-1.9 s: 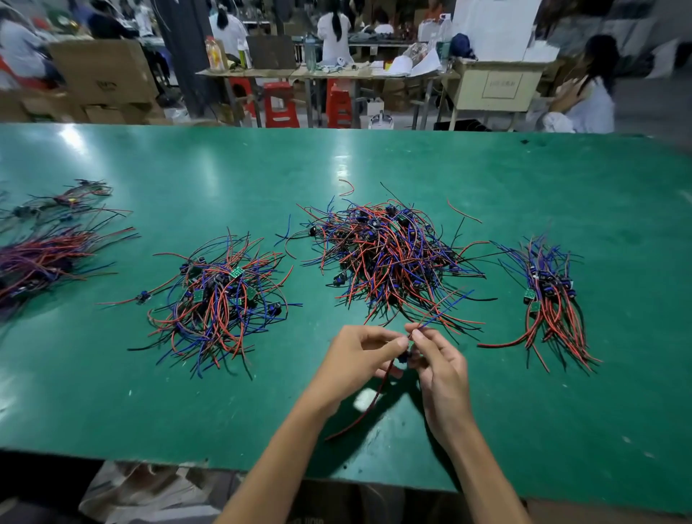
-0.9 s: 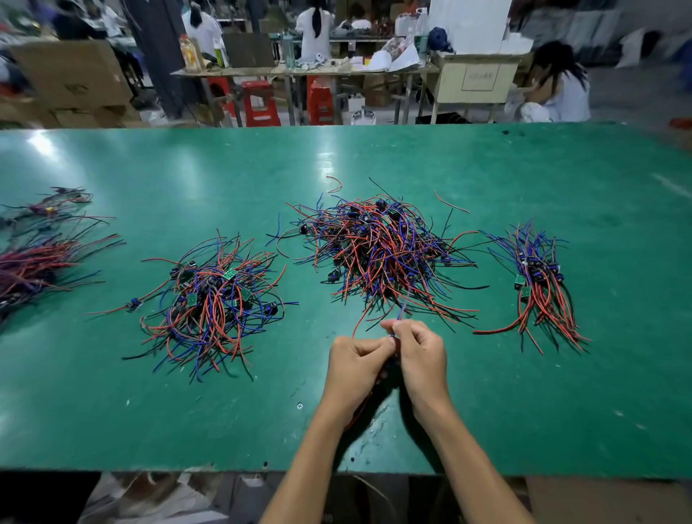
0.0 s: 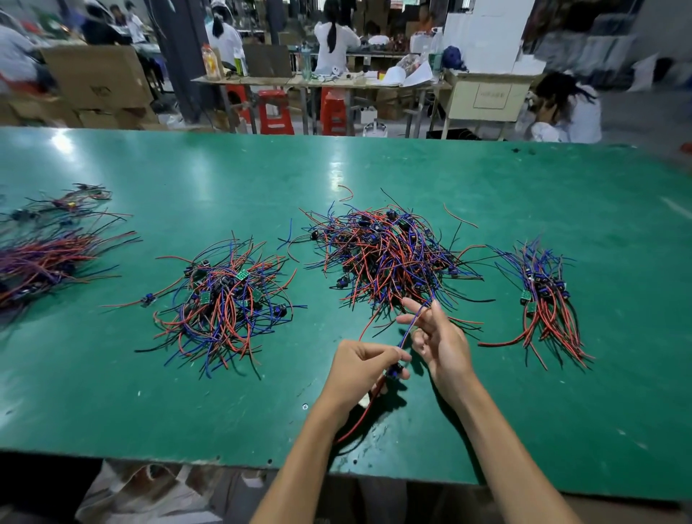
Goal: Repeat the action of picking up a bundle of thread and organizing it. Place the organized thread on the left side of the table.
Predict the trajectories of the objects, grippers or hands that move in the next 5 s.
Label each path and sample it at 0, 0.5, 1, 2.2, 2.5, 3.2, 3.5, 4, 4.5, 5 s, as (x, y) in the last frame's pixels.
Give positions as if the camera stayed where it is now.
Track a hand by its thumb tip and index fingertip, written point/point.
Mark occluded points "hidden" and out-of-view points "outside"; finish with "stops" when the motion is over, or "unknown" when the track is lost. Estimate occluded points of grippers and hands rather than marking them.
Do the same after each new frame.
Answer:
small circuit module with red and blue wires: (395, 370) (372, 316) (392, 314) (410, 340) (412, 342) (376, 376) (383, 358) (400, 320) (442, 267) hidden
left hand: (400, 352)/(411, 360) (364, 302)/(374, 302) (378, 311)/(386, 319) (407, 327)/(416, 333) (415, 336)/(425, 348) (389, 365)/(396, 378) (402, 347)/(406, 360) (367, 328)/(369, 339) (359, 304)/(354, 294) (372, 336)/(361, 338)
right hand: (432, 302)/(406, 302) (376, 342)/(381, 323) (406, 320)/(402, 317) (418, 315)/(403, 309) (417, 322)/(400, 320) (445, 319)/(431, 317) (429, 314)/(409, 316) (454, 314)/(439, 309) (470, 272)/(455, 262) (510, 274)/(508, 267)

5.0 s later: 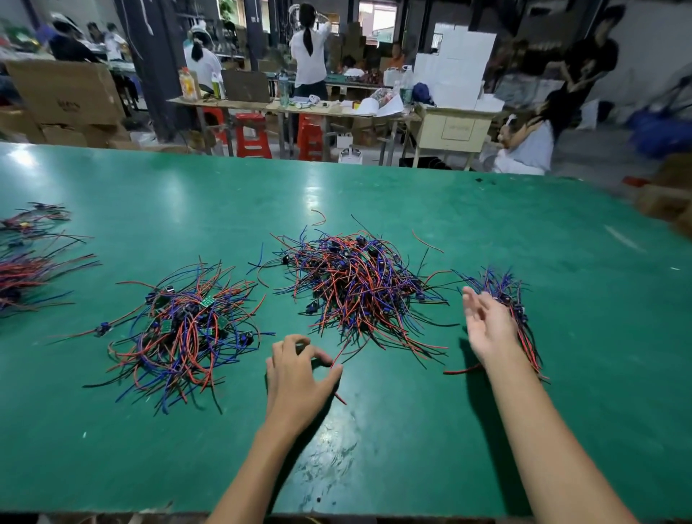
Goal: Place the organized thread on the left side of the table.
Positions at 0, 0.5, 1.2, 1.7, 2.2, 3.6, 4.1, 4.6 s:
small circuit module with red and blue wires: hidden (425, 295) (424, 281) (360, 343) (340, 360) (188, 307) hidden hidden
small circuit module with red and blue wires: hidden hidden hidden hidden hidden hidden (362, 347) (348, 364)
left hand: (339, 363)/(329, 366) (323, 345)/(317, 350) (321, 342)/(319, 349) (330, 332)/(334, 334) (351, 359)/(347, 356) (219, 307)/(201, 297) (351, 362)/(350, 327) (353, 355)/(359, 349)
right hand: (472, 300)/(470, 293) (434, 273)/(437, 295) (434, 252)/(437, 255) (383, 316)/(375, 315) (367, 338)/(361, 334) (351, 353)/(368, 347) (372, 350)/(369, 357) (374, 391)/(368, 378)

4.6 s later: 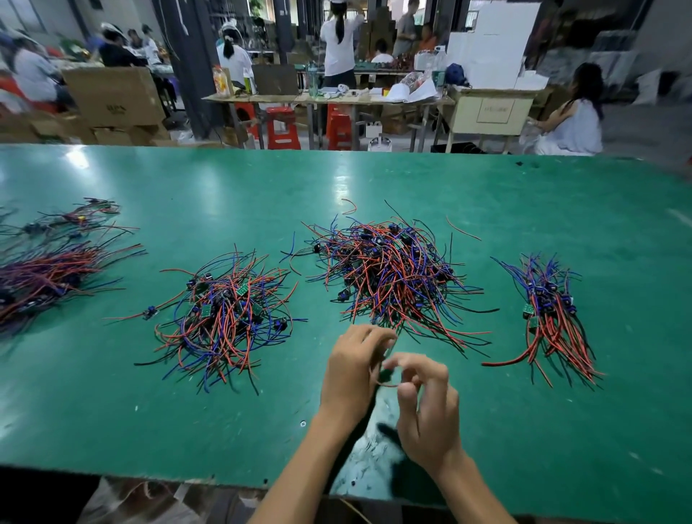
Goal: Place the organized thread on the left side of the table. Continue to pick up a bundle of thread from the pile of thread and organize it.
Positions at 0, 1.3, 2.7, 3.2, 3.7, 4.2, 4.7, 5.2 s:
small circuit module with red and blue wires: (382, 351) (233, 293) hidden hidden hidden hidden hidden hidden
small circuit module with red and blue wires: hidden hidden (391, 353) (400, 356) (401, 363) (404, 368) (401, 369) (390, 385)
left hand: (387, 342)/(393, 337) (218, 327)/(248, 285) (380, 355)/(383, 371) (406, 346)/(412, 355) (405, 352)/(407, 358) (410, 356)/(413, 360) (406, 355)/(411, 362) (401, 375)/(395, 383)
right hand: (410, 378)/(403, 365) (417, 341)/(422, 325) (406, 337)/(405, 348) (410, 338)/(407, 348) (410, 340)/(413, 355) (412, 344)/(414, 350) (410, 346)/(400, 347) (436, 330)/(423, 327)

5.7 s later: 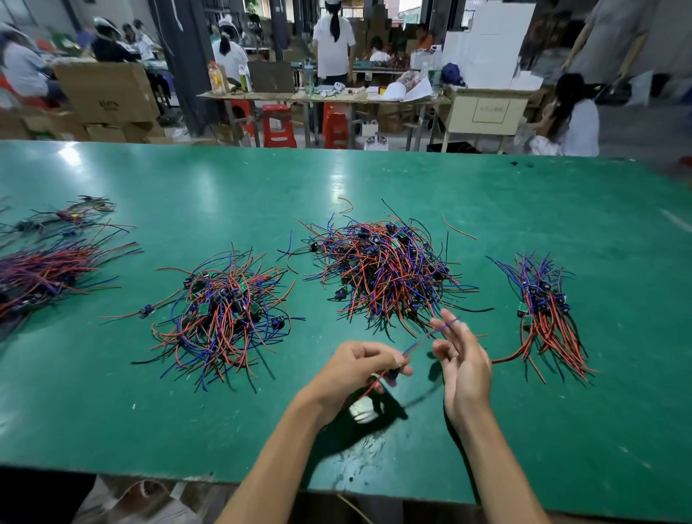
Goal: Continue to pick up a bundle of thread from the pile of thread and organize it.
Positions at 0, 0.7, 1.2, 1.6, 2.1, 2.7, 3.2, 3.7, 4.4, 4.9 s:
small circuit module with red and blue wires: (390, 374) (411, 323) (420, 338) (409, 339) (406, 351) (414, 356) (396, 373) (384, 354) (396, 365) (393, 368)
left hand: (404, 359)/(409, 368) (406, 318)/(413, 324) (399, 342)/(404, 382) (414, 334)/(410, 328) (405, 341)/(414, 356) (415, 352)/(416, 372) (410, 364)/(409, 387) (385, 307)/(405, 358) (397, 377)/(393, 370) (386, 373)/(385, 366)
right hand: (453, 325)/(444, 314) (418, 335)/(415, 335) (432, 329)/(428, 341) (414, 330)/(411, 337) (411, 337)/(392, 339) (421, 337)/(411, 345) (463, 334)/(453, 333) (381, 357)/(393, 325) (393, 373)/(395, 355) (406, 369)/(406, 370)

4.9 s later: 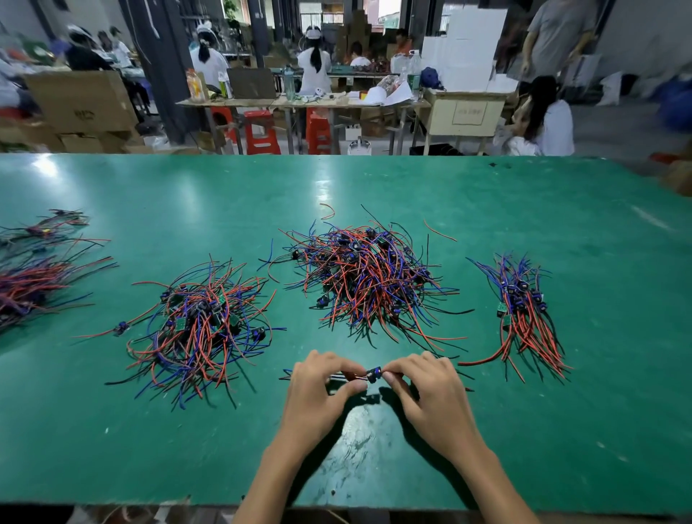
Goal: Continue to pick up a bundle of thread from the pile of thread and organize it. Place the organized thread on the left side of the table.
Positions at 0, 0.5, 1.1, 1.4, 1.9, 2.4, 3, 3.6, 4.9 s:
small circuit module with red and blue wires: (374, 375) (374, 369) (375, 373) (374, 372) (409, 333) (518, 301) hidden hidden hidden
small circuit module with red and blue wires: hidden hidden hidden hidden hidden hidden (421, 315) (352, 328) (198, 326)
left hand: (367, 380)/(366, 373) (367, 373)/(364, 373) (364, 368)/(362, 375) (364, 377)/(362, 372) (355, 362)/(329, 329) (326, 356)/(314, 339) (326, 358)/(329, 348) (350, 330)/(369, 340) (204, 319)/(197, 316)
right hand: (387, 375)/(387, 376) (387, 370)/(388, 372) (391, 364)/(392, 375) (387, 375)/(388, 371) (409, 339)/(408, 328) (508, 294)/(530, 298) (427, 308)/(428, 311) (389, 339)/(375, 368) (398, 346)/(412, 324)

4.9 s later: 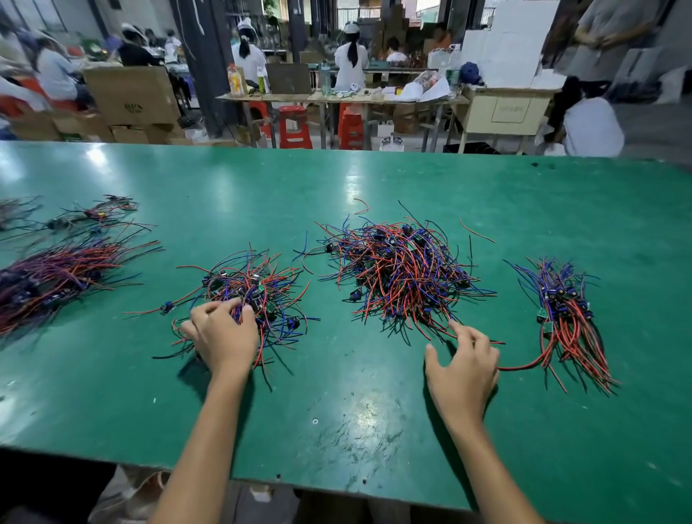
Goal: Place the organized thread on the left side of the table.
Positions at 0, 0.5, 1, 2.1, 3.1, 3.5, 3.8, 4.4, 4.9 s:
small circuit module with red and blue wires: hidden (415, 338) (381, 340) (407, 372) (399, 383) (393, 384) (389, 333) (395, 333) (421, 337)
left hand: (245, 305)/(237, 301) (388, 342)/(397, 348) (374, 329)/(393, 354) (415, 360)/(420, 364) (409, 381)/(405, 383) (408, 371)/(409, 378) (389, 319)/(399, 321) (391, 326)/(386, 330) (418, 328)/(419, 323)
right hand: (432, 345)/(447, 324) (419, 345)/(420, 351) (411, 338)/(397, 347) (425, 337)/(424, 346) (458, 336)/(444, 327) (478, 329)/(460, 318) (395, 352)/(403, 337) (413, 347)/(409, 343) (431, 339)/(425, 340)

